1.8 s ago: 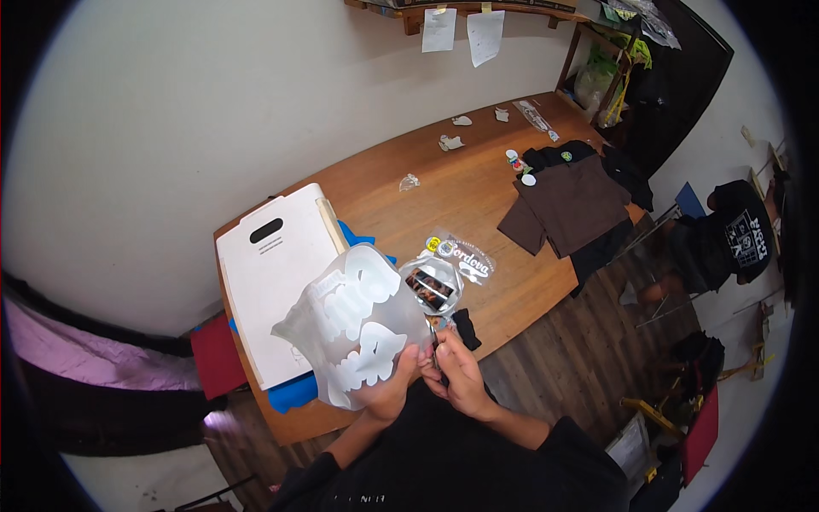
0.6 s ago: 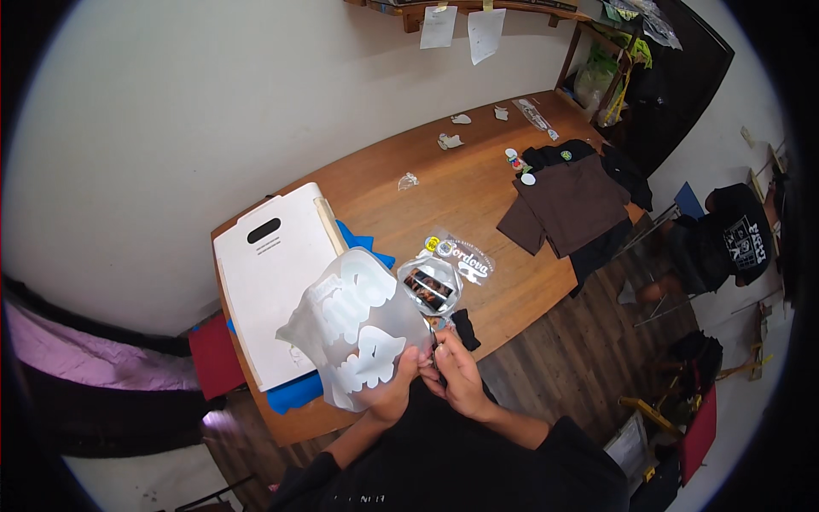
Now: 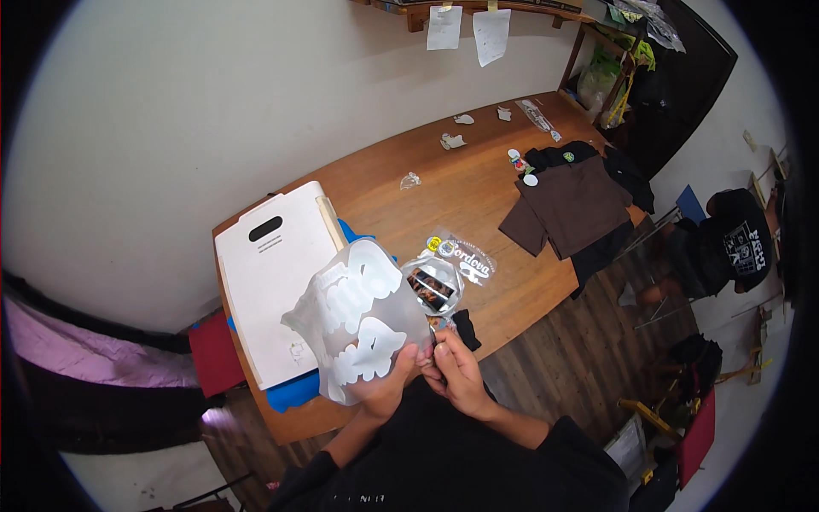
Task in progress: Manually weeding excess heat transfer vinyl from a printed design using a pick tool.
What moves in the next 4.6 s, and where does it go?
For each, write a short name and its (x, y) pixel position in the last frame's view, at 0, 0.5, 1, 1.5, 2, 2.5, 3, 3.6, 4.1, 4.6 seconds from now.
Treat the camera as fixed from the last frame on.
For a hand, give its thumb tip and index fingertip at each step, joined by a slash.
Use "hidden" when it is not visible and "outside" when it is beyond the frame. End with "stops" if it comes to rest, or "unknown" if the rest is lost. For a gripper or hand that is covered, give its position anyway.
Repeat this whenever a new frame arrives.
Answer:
left hand: (408, 349)/(381, 333) (409, 349)/(380, 331) (406, 349)/(386, 336) (412, 350)/(395, 336) (402, 347)/(387, 334) (413, 351)/(396, 334) (407, 348)/(391, 333) (415, 353)/(397, 337) (405, 351)/(391, 338) (417, 355)/(399, 338)

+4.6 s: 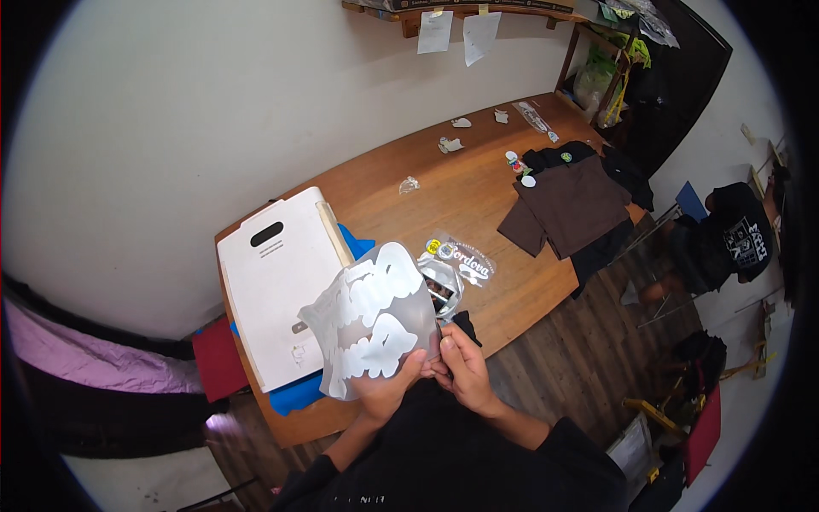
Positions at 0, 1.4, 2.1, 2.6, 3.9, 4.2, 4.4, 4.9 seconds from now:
translucent printed transfer film sheet: (371, 320) (375, 320) (378, 323) (389, 326) (375, 288) (410, 314) (416, 327) (424, 343)
small dark metal snips: hidden (443, 328) (445, 326) (454, 320) (457, 314) (468, 324) (483, 312) (487, 309)
left hand: (413, 351)/(395, 334) (414, 351)/(398, 336) (422, 356)/(409, 340) (427, 362)/(414, 345) (449, 390)/(452, 360) (416, 330)/(350, 279) (423, 341)/(389, 273) (412, 339)/(405, 318)

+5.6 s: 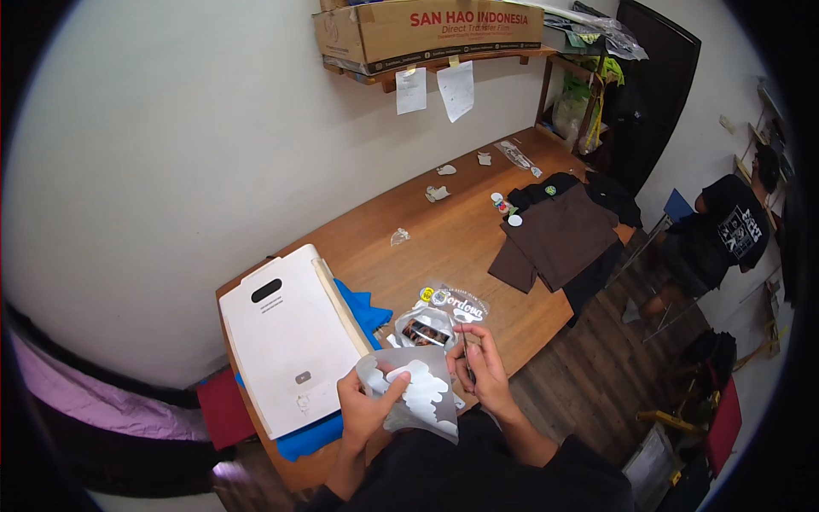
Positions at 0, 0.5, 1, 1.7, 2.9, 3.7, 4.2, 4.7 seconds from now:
translucent printed transfer film sheet: (409, 388) (399, 392) (400, 389) (401, 395) (399, 399) (390, 404) (405, 354) (362, 350)
small dark metal snips: (467, 357) (442, 370) (441, 369) (438, 370) (435, 371) (453, 365) (477, 345) (438, 371)
left hand: (402, 374)/(390, 373) (393, 372)/(385, 373) (394, 372)/(387, 370) (392, 374)/(385, 374) (389, 379)/(380, 376) (384, 379)/(377, 375) (344, 375)/(330, 367) (377, 405)/(378, 356)
right hand: (463, 349)/(451, 331) (438, 379)/(432, 375) (434, 377)/(428, 373) (430, 380)/(427, 375) (428, 381)/(422, 380) (445, 372)/(440, 367) (449, 344)/(451, 339) (409, 380)/(414, 362)

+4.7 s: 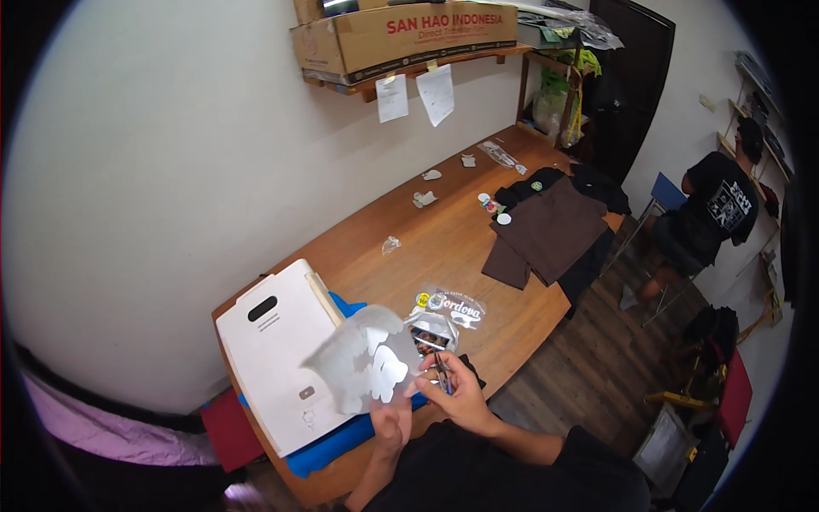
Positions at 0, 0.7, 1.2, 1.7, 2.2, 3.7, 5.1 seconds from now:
translucent printed transfer film sheet: (365, 358) (358, 419) (377, 379) (375, 385) (371, 377) (340, 389) (341, 394)
small dark metal snips: (443, 372) (440, 352) (438, 338) (433, 320) (431, 321) (413, 374) (416, 379)
left hand: (386, 412)/(381, 363) (393, 403)/(373, 387) (420, 395)/(413, 384) (427, 397)/(430, 389) (426, 393)/(418, 385) (389, 378)/(377, 369) (393, 383)/(378, 374)
right hand: (415, 384)/(418, 366) (415, 386)/(413, 367) (417, 345)/(418, 328) (413, 326)/(414, 327) (411, 327)/(411, 327) (408, 382)/(405, 381) (409, 391)/(404, 384)

